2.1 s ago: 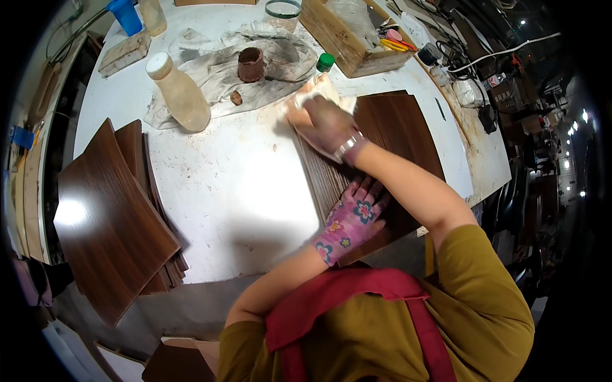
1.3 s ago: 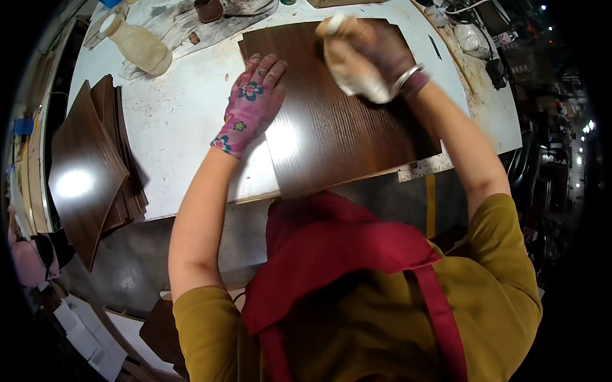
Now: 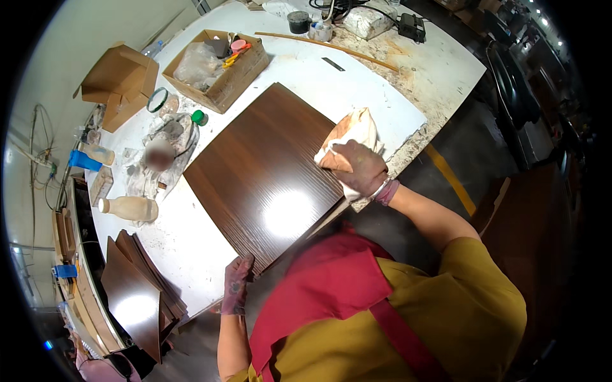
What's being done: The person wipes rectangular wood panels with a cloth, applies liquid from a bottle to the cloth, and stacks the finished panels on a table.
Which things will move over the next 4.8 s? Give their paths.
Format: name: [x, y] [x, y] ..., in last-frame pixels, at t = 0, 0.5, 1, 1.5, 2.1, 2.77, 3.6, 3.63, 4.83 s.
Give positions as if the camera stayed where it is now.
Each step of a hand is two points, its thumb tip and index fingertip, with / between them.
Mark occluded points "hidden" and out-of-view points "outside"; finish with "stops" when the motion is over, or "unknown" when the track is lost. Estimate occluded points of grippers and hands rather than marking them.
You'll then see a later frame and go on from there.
stained white cloth: [349, 138] [354, 105] [369, 143] [379, 173] [400, 97] [290, 160] [250, 227] [261, 240] [248, 238]
dark brown wood panel: [263, 172] [261, 73] [312, 67] [275, 165] [270, 188] [269, 182] [274, 170] stops
left hand: [250, 255]/[252, 269] [282, 125]/[259, 84] [378, 151]/[395, 134] [353, 214]/[369, 200] [200, 205]/[179, 209] [202, 171]/[184, 175] [208, 168]/[190, 171] [209, 168]/[190, 171] [192, 182]/[179, 178]
right hand: [336, 171]/[336, 147] [307, 80]/[298, 72] [353, 119]/[345, 117] [352, 142]/[343, 140] [418, 65]/[412, 52] [287, 209]/[280, 195] [257, 272]/[256, 262] [271, 282]/[268, 273] [247, 276]/[248, 275]

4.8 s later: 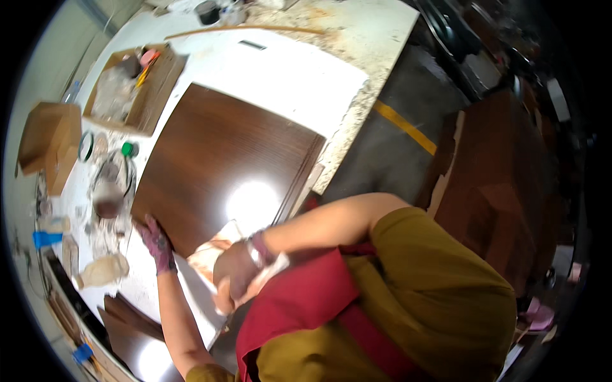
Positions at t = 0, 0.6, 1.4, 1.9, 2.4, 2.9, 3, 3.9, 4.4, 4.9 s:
stained white cloth: [222, 258] [177, 229] [176, 128] [344, 93] [272, 124] [280, 123] [308, 136] [322, 108] [232, 139] [233, 142]
dark brown wood panel: [228, 167] [228, 167] [228, 167] [228, 167] [234, 186] [236, 180] [235, 180] [199, 194] stops
left hand: [148, 213]/[135, 214] [278, 220]/[270, 203] [282, 224]/[274, 204] [212, 121]/[200, 104] [194, 109]/[178, 103] [192, 110]/[177, 104] [192, 111]/[177, 105] [192, 109]/[180, 104] [96, 189]/[95, 187] [115, 177]/[114, 176]
right hand: [236, 298]/[237, 295] [198, 271]/[195, 261] [160, 156]/[155, 150] [339, 88]/[338, 68] [233, 112]/[237, 103] [242, 113]/[239, 107] [273, 129]/[269, 124] [303, 96]/[289, 83] [228, 139]/[219, 121] [227, 136]/[222, 118]

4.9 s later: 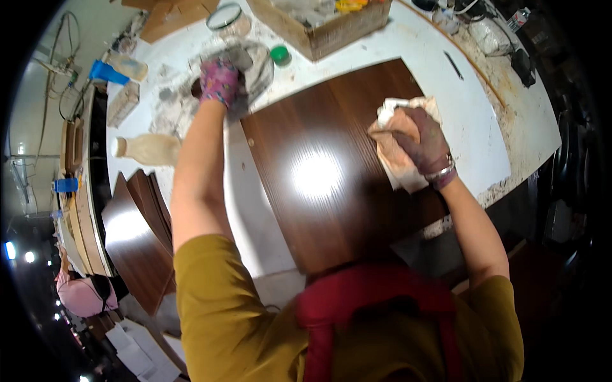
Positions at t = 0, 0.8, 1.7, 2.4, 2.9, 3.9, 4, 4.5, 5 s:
stained white cloth: [397, 141] [399, 141] hidden [397, 142] [397, 142] [282, 143] [260, 139] [344, 104] [334, 93]
small touch-up stick: hidden [230, 223] [240, 169] [240, 168] hidden hidden hidden hidden hidden
left hand: [229, 70]/[228, 68] [239, 220]/[242, 221] [245, 168]/[249, 169] [245, 166]/[248, 170] [233, 124]/[228, 134] [372, 230]/[376, 206] [375, 229]/[380, 202] [318, 199]/[314, 170] [352, 189]/[347, 156]

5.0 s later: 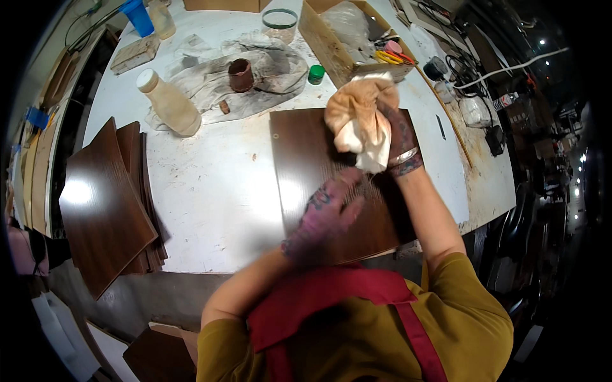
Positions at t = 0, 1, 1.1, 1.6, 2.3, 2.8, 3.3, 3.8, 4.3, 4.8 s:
stained white cloth: [361, 119] [282, 113] [280, 109] [297, 105] [289, 100] [292, 109] [295, 100] [347, 115] [437, 118] [441, 140]
left hand: [356, 199]/[357, 171] [358, 226]/[360, 200] [358, 226]/[360, 200] [362, 235]/[364, 206] [360, 234]/[366, 206] [364, 231]/[369, 203] [362, 235]/[368, 205] [359, 233]/[364, 205] [349, 218]/[356, 200] [87, 298]/[85, 287]
right hand: [366, 113]/[359, 101] [270, 124]/[263, 100] [269, 120]/[265, 98] [285, 114]/[287, 91] [279, 103]/[281, 92] [284, 112]/[281, 100] [274, 108]/[281, 95] [328, 117]/[327, 100] [436, 112]/[436, 106] [461, 121]/[461, 110]

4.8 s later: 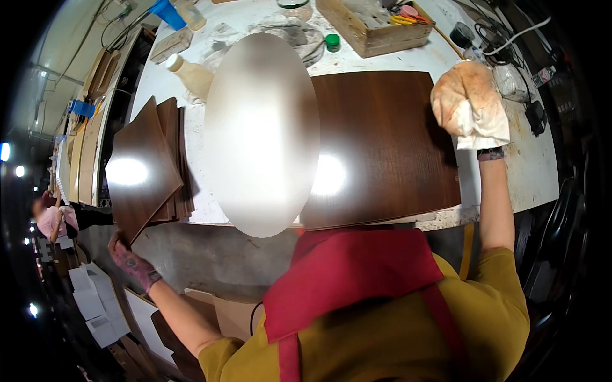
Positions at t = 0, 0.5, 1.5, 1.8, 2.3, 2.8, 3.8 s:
stained white cloth: [469, 105] [182, 143] [301, 175] [501, 170] [320, 123] [307, 119] [329, 118]
dark brown wood panel: [142, 170] [149, 170] [198, 172] [329, 144] [364, 140] [365, 132] [363, 131]
left hand: [118, 241]/[118, 233] [123, 239]/[131, 238] [178, 274]/[164, 264] [255, 217]/[260, 202] [289, 193]/[285, 184] [301, 198]/[304, 189] [301, 201]/[305, 194]
right hand: [486, 82]/[486, 72] [189, 150]/[187, 158] [341, 144]/[330, 140] [515, 149]/[498, 133] [284, 151]/[274, 138] [294, 127]/[290, 124] [301, 148]/[294, 132]

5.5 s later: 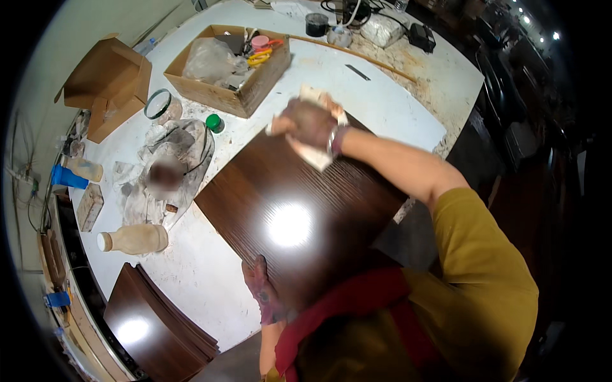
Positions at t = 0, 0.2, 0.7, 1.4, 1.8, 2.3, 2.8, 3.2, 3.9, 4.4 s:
stained white cloth: [308, 124] [308, 121] [316, 123] [334, 118] [318, 186] [311, 238] [346, 227] [429, 182] [343, 250] [393, 195]
dark brown wood panel: [298, 205] [299, 203] [298, 202] [306, 199] [308, 191] [299, 199] [300, 196] [306, 199] [300, 197] [297, 196]
left hand: [259, 257]/[258, 249] [257, 258]/[255, 249] [257, 258]/[257, 248] [253, 256]/[252, 246] [247, 260]/[250, 249] [248, 253]/[254, 249] [251, 251]/[256, 241] [241, 253]/[248, 245] [251, 249]/[246, 239] [249, 248]/[245, 240]
right hand: [287, 121]/[285, 120] [291, 115]/[288, 112] [291, 122]/[294, 123] [318, 99]/[313, 92] [298, 234]/[294, 218] [308, 282]/[295, 275] [334, 265]/[324, 257] [420, 172]/[421, 152] [328, 297]/[317, 286] [387, 186]/[380, 173]

